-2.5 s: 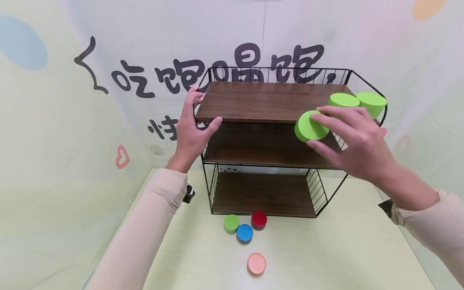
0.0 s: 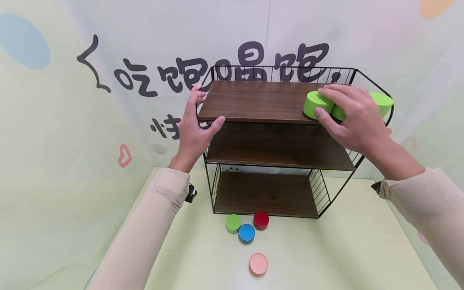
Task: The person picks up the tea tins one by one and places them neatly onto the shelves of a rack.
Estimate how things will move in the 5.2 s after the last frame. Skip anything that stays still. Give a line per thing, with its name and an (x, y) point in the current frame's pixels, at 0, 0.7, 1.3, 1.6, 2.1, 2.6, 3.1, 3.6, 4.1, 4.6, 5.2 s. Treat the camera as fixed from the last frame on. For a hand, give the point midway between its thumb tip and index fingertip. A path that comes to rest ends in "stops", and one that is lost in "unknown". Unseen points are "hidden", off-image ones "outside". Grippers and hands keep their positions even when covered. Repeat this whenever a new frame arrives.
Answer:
right hand: (311, 102) (319, 106) (314, 146) (302, 165) (285, 187) (271, 208) (264, 224) (254, 246) (249, 261) stops

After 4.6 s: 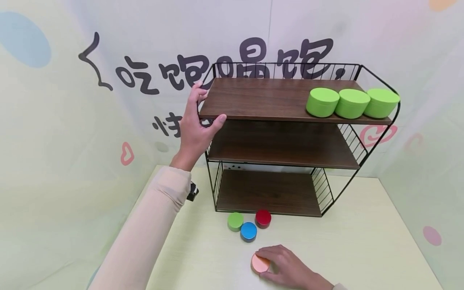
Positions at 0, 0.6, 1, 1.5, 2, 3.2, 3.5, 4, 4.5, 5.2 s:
orange round tea tin: (260, 263) (260, 262) (260, 262) (263, 250) (266, 236) (279, 183) (281, 170) (284, 152) (292, 128) (297, 102)
right hand: (251, 262) (252, 263) (251, 262) (255, 250) (259, 238) (270, 187) (272, 173) (275, 155) (283, 130) (287, 103)

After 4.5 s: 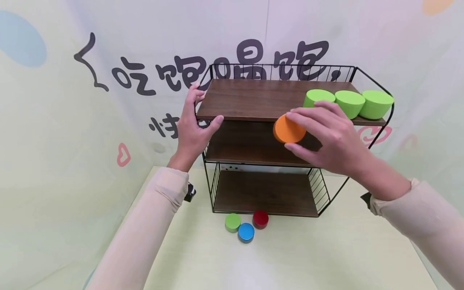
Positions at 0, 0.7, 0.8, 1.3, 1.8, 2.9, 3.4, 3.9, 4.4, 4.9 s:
orange round tea tin: (289, 129) (294, 104) (294, 103) (292, 99) (288, 101) stops
right hand: (281, 131) (284, 105) (284, 103) (283, 98) (283, 99) (290, 123) (271, 164) (262, 182) (254, 198) (253, 207)

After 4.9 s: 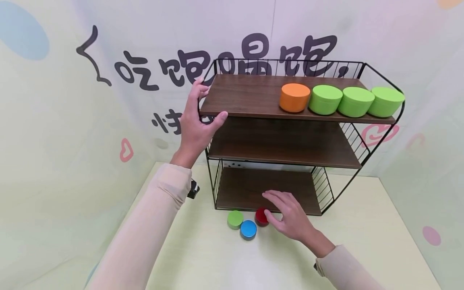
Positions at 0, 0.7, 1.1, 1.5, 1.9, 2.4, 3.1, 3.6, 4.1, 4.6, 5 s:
right hand: (257, 205) (256, 210) (254, 213) (253, 213) (253, 215) (254, 217) (255, 218) (254, 218) (252, 218) stops

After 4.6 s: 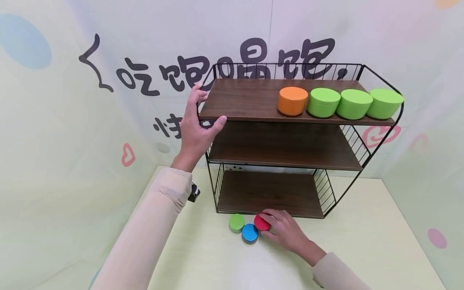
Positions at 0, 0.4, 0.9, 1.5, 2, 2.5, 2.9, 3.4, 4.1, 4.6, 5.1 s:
red round tea tin: (262, 222) (261, 221) (260, 219) (261, 214) (260, 205) (263, 192) (262, 180) (263, 164) (263, 146) (268, 125) (268, 106)
right hand: (254, 224) (253, 224) (251, 224) (253, 219) (253, 210) (254, 196) (254, 186) (255, 170) (255, 150) (259, 131) (258, 110)

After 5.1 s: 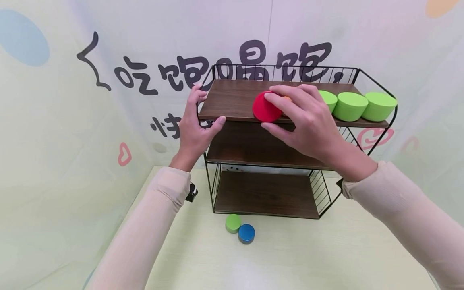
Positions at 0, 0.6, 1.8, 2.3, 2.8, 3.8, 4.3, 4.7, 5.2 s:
right hand: (258, 110) (256, 100) (259, 99) (277, 96) (280, 135) (264, 186) (258, 203) (251, 213) (246, 224)

